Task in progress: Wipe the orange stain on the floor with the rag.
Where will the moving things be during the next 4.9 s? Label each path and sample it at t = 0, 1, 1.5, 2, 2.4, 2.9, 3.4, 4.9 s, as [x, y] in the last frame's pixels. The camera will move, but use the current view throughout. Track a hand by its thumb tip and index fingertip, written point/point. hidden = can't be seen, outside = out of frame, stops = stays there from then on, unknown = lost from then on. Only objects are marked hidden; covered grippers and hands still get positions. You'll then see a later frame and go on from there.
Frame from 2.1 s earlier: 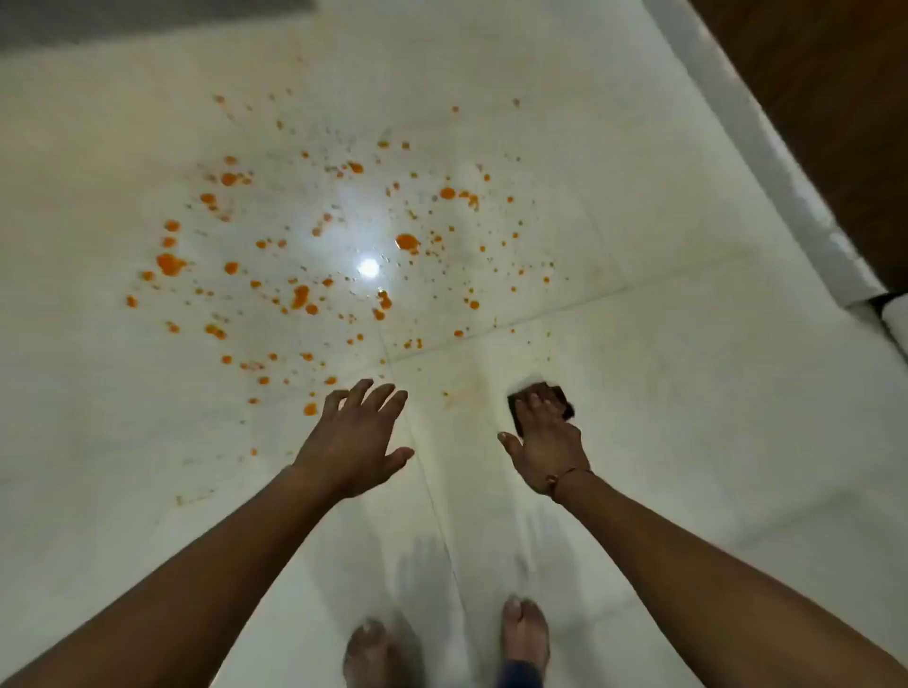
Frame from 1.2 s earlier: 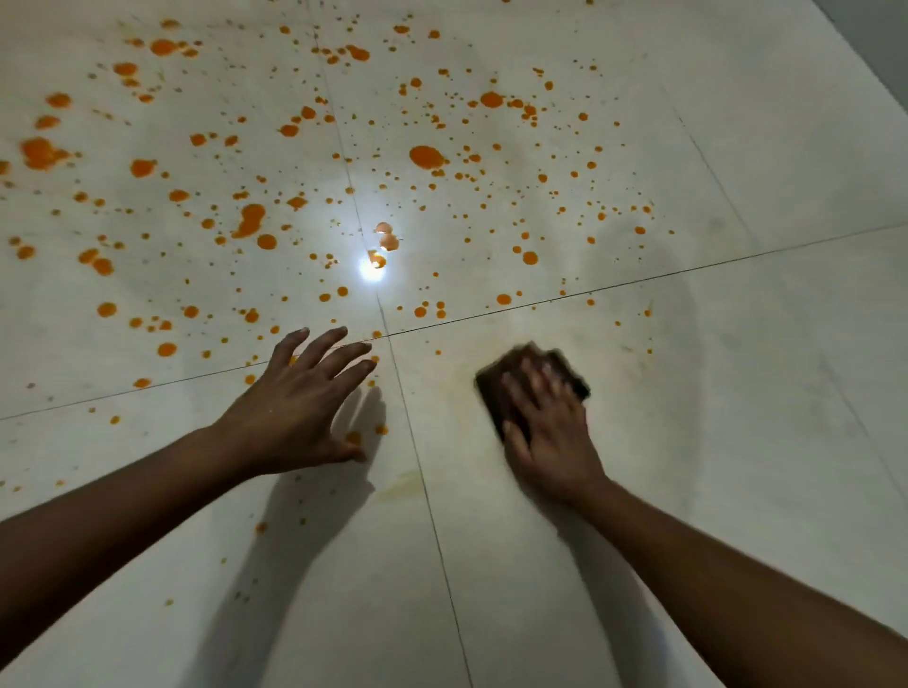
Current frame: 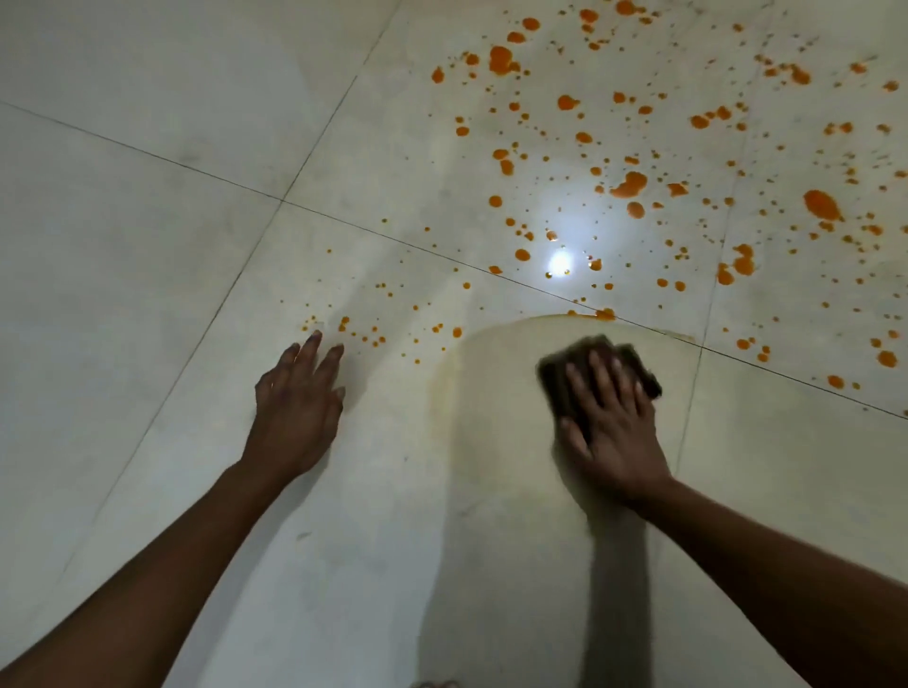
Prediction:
dark brown folded rag: [597, 387] [365, 380] [362, 362] [425, 254] [567, 254] [519, 237] [510, 278] [487, 102]
left hand: [336, 393]/[335, 356] [282, 403]/[272, 367] [273, 403]/[256, 363] [294, 384]/[264, 357] [407, 274]/[387, 240] [423, 271]/[400, 242] [441, 285]/[404, 229] [407, 121]/[387, 100]
right hand: [563, 418]/[570, 361] [359, 427]/[341, 378] [362, 412]/[336, 371] [408, 283]/[409, 241] [528, 265]/[550, 228] [498, 264]/[510, 224] [512, 319]/[488, 283] [461, 120]/[469, 100]

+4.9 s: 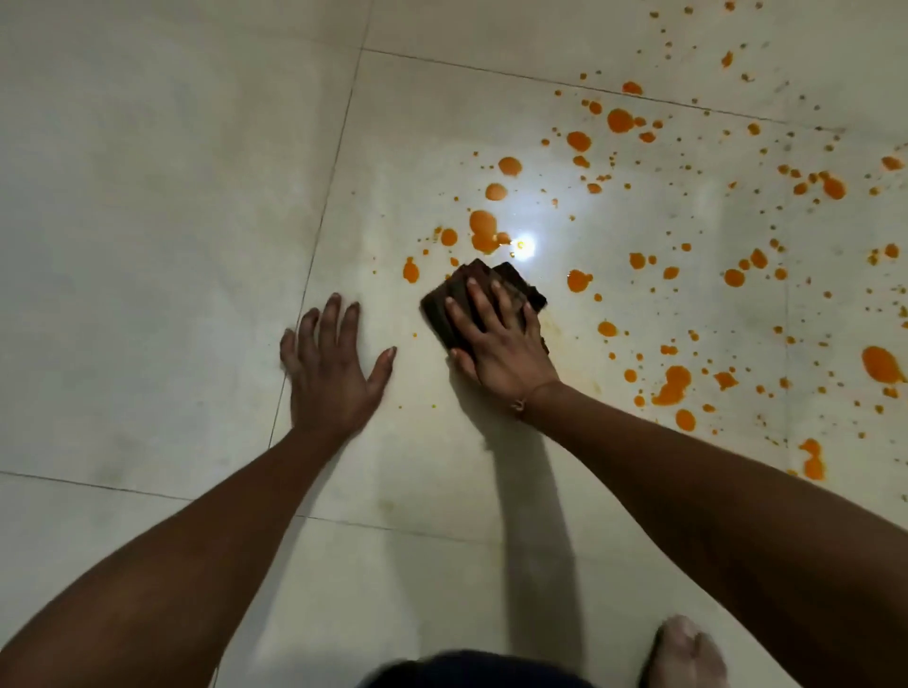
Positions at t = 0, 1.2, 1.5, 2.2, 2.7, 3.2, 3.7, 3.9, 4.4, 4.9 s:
dark brown folded rag: [484, 311] [427, 251] [402, 273] [473, 293] [550, 259] [537, 154] [509, 221] [619, 275] [666, 292] [670, 310]
left hand: [386, 350]/[350, 311] [303, 288]/[295, 259] [297, 291]/[286, 259] [306, 288]/[285, 266] [418, 238]/[401, 208] [415, 233]/[400, 200] [411, 235]/[398, 200] [428, 233]/[402, 200] [567, 314]/[553, 259] [581, 375]/[570, 259]
right hand: [456, 343]/[454, 295] [412, 285]/[399, 237] [398, 318]/[374, 271] [457, 337]/[443, 283] [536, 295]/[527, 244] [506, 182]/[511, 133] [486, 262]/[488, 209] [589, 299]/[598, 248] [624, 319]/[642, 269] [637, 345]/[647, 294]

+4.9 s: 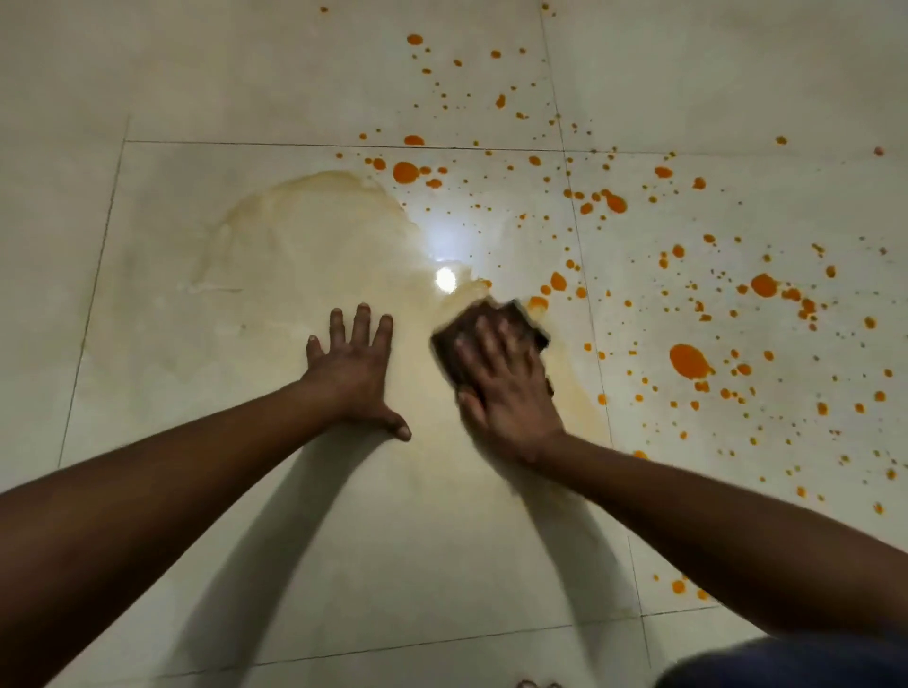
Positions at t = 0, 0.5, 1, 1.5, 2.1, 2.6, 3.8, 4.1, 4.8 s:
dark brown folded rag: [490, 349] [530, 374] [523, 281] [499, 162] [413, 122] [303, 225] [212, 258] [169, 198] [321, 132]
left hand: [410, 435]/[385, 314] [412, 428]/[386, 310] [334, 296]/[320, 191] [317, 154]/[312, 132] [312, 159]/[309, 128] [168, 151]/[168, 134] [100, 221]/[101, 195] [92, 218]/[100, 191] [169, 171]/[163, 150]
right hand: [464, 391]/[466, 336] [514, 425]/[499, 367] [506, 322]/[498, 272] [462, 172]/[481, 139] [385, 142]/[400, 104] [287, 265]/[273, 220] [209, 306]/[177, 261] [161, 240]/[145, 193] [293, 157]/[303, 119]

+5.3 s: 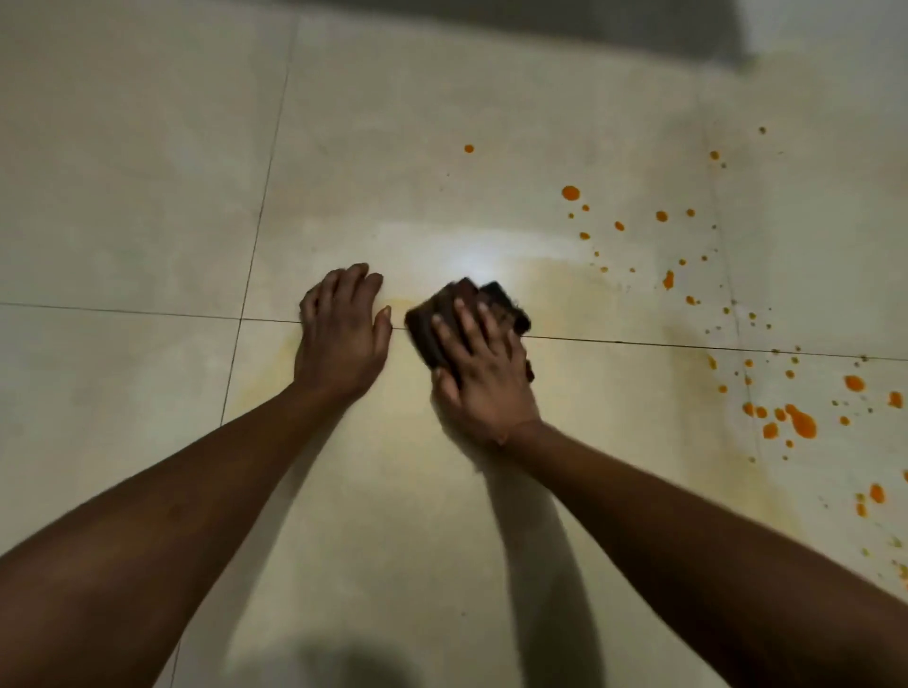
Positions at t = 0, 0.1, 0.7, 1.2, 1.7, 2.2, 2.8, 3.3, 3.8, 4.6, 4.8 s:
dark brown folded rag: [468, 333] [483, 356] [541, 341] [478, 173] [559, 163] [607, 263] [659, 210] [717, 216] [705, 348] [779, 412] [786, 417]
left hand: [383, 312]/[375, 282] [383, 308]/[375, 278] [549, 362]/[533, 320] [513, 183]/[482, 148] [576, 188]/[573, 144] [615, 296]/[636, 254] [672, 237]/[687, 198] [726, 250]/[739, 210] [710, 383]/[739, 342] [780, 461]/[812, 422] [788, 459]/[820, 426]
right hand: [443, 369]/[442, 313] [463, 398]/[454, 344] [563, 325]/[544, 305] [567, 308]/[561, 272] [624, 318]/[634, 290] [629, 322]/[630, 298] [658, 343]/[673, 324] [662, 348]/[678, 334] [726, 436]/[734, 425] [771, 486]/[869, 485] [771, 493]/[861, 484]

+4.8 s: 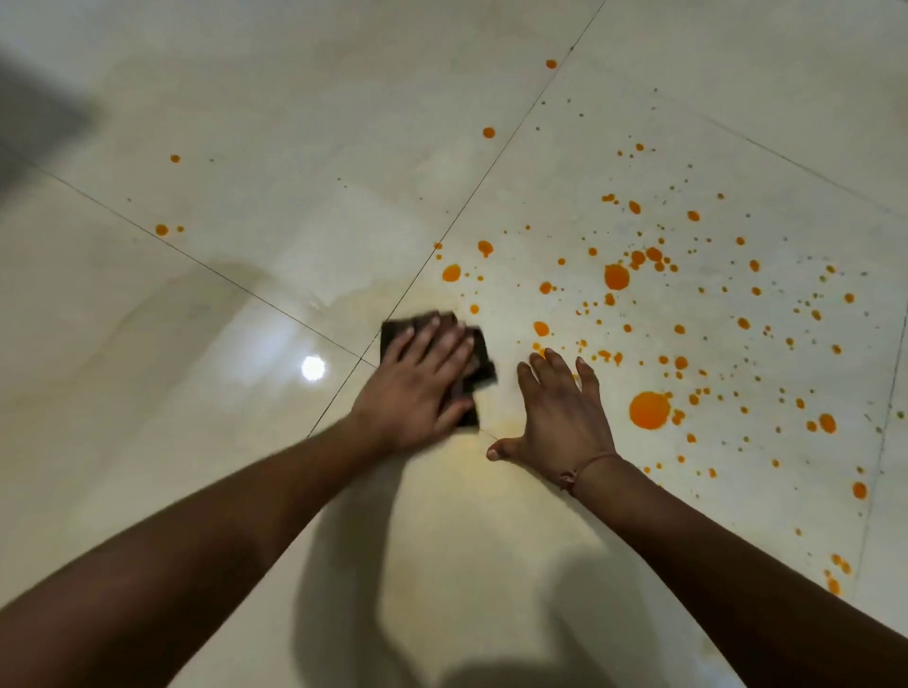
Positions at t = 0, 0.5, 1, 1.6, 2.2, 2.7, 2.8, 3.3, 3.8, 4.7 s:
dark brown folded rag: [437, 367] [426, 320] [322, 365] [202, 405] [269, 376] [280, 349] [249, 284] [156, 172] [79, 307] [418, 345]
left hand: [467, 397]/[463, 339] [461, 344]/[444, 293] [368, 383]/[349, 329] [248, 415]/[225, 362] [184, 398]/[141, 350] [90, 415]/[49, 376] [96, 416]/[56, 375] [99, 410]/[55, 372] [97, 414]/[54, 378] [251, 366]/[228, 317]
right hand: [481, 441]/[519, 351] [482, 438]/[504, 341] [420, 434]/[411, 329] [405, 435]/[428, 331] [338, 426]/[347, 324] [241, 394]/[239, 338] [193, 319]/[194, 272] [117, 208]/[112, 170] [75, 355]/[28, 320] [391, 381]/[376, 333]

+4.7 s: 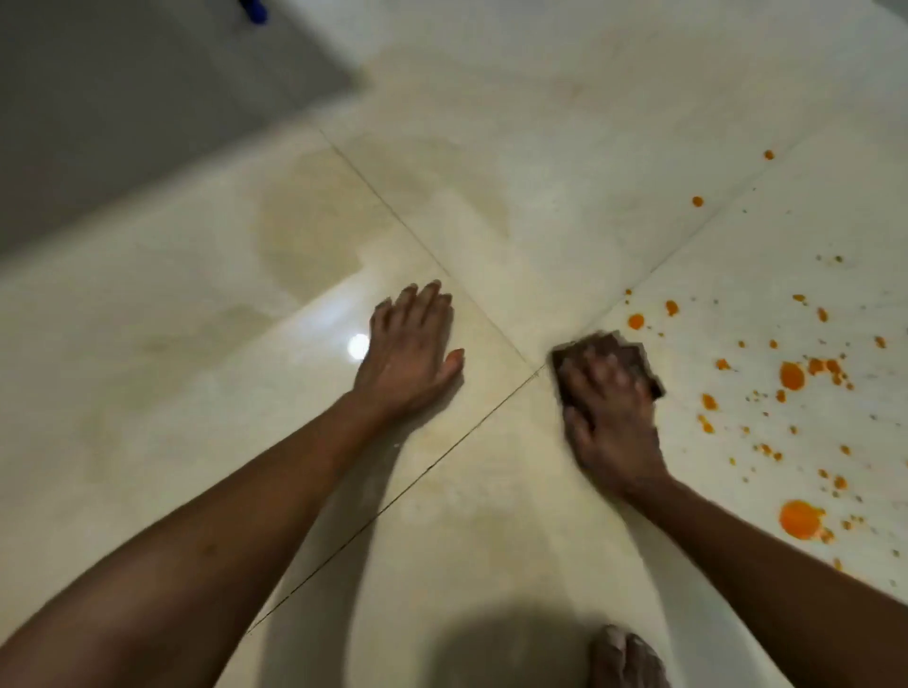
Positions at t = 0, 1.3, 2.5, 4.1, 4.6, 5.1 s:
dark brown folded rag: [604, 383] [693, 325] [785, 498] outside outside outside
left hand: [462, 351]/[448, 300] [510, 359]/[497, 310] [644, 531]/[628, 447] [736, 649]/[750, 539] [801, 675]/[777, 565] [777, 638]/[777, 571]
right hand: [570, 409]/[567, 359] [653, 325]/[666, 289] [740, 508]/[754, 460] outside outside outside

